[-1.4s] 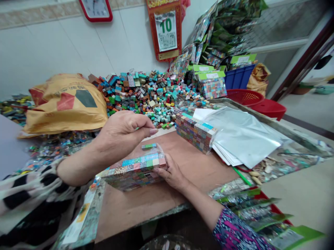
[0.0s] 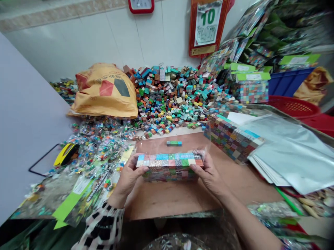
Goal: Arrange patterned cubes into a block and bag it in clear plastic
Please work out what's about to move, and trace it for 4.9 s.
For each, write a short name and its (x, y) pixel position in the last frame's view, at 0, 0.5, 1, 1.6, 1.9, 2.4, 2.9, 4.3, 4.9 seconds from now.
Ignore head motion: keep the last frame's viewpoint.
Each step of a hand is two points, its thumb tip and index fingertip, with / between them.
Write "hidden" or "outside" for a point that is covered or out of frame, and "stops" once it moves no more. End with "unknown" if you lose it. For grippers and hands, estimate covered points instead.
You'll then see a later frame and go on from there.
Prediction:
left hand: (147, 167)/(142, 156) (155, 170)/(148, 157) (149, 166)/(142, 155) stops
right hand: (191, 164)/(193, 153) (190, 164)/(195, 148) (198, 171)/(195, 156) (200, 171)/(196, 168) (198, 171)/(196, 174) (198, 171)/(200, 173) (203, 177)/(204, 177) (199, 168)/(201, 170) (198, 170)/(197, 167)

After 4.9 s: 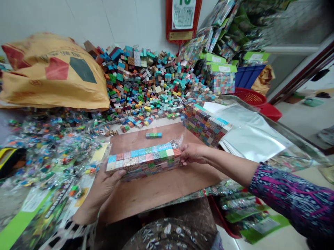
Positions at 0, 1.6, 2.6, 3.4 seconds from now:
left hand: (126, 166)/(122, 154) (119, 170)/(120, 155) (120, 186)/(122, 192) (119, 187)/(122, 187)

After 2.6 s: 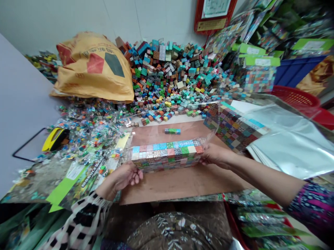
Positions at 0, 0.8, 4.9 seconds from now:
block of patterned cubes: (167, 155) (164, 155) (159, 152)
right hand: (193, 159)/(195, 159) (196, 160)/(195, 160) (194, 168)/(192, 148)

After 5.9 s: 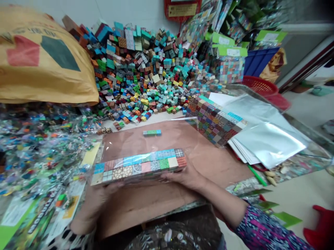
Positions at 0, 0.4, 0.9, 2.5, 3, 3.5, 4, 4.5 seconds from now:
block of patterned cubes: (140, 168) (142, 169) (144, 168) (145, 166) (152, 165) (147, 170) (143, 174) (143, 174)
clear plastic bag: (145, 153) (147, 154) (147, 155) (147, 155) (154, 154) (150, 158) (134, 175) (134, 175)
left hand: (124, 177)/(117, 169) (129, 183)/(128, 174) (122, 187)/(118, 171) (127, 188)/(128, 173) (128, 186)/(125, 168) (105, 190)/(101, 161) (68, 164)/(73, 160) (61, 171)/(63, 168)
right hand: (161, 178)/(165, 160) (165, 179)/(162, 168) (172, 178)/(173, 147) unknown

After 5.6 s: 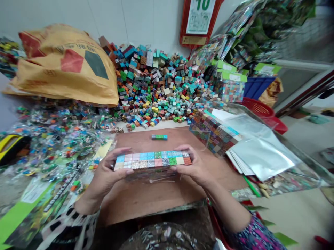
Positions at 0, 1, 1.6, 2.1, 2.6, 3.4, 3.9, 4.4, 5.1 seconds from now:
left hand: (132, 169)/(129, 151) (134, 174)/(128, 158) (140, 176)/(138, 165) (138, 178)/(137, 172) (138, 181)/(137, 165) (142, 174)/(136, 165) (137, 180)/(140, 173) (127, 175)/(127, 155) (137, 175)/(137, 170)
right hand: (171, 171)/(176, 152) (175, 174)/(174, 155) (171, 175)/(174, 161) (171, 177)/(168, 168) unknown

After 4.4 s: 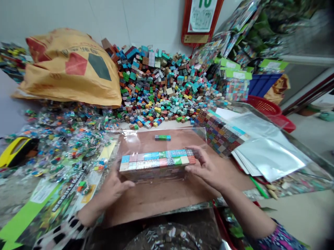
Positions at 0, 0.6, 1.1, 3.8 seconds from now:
left hand: (132, 176)/(132, 156) (141, 176)/(142, 170) (141, 179)/(142, 175) (123, 177)/(124, 181)
right hand: (185, 168)/(185, 152) (184, 170)/(183, 153) (181, 173)/(179, 159) unknown

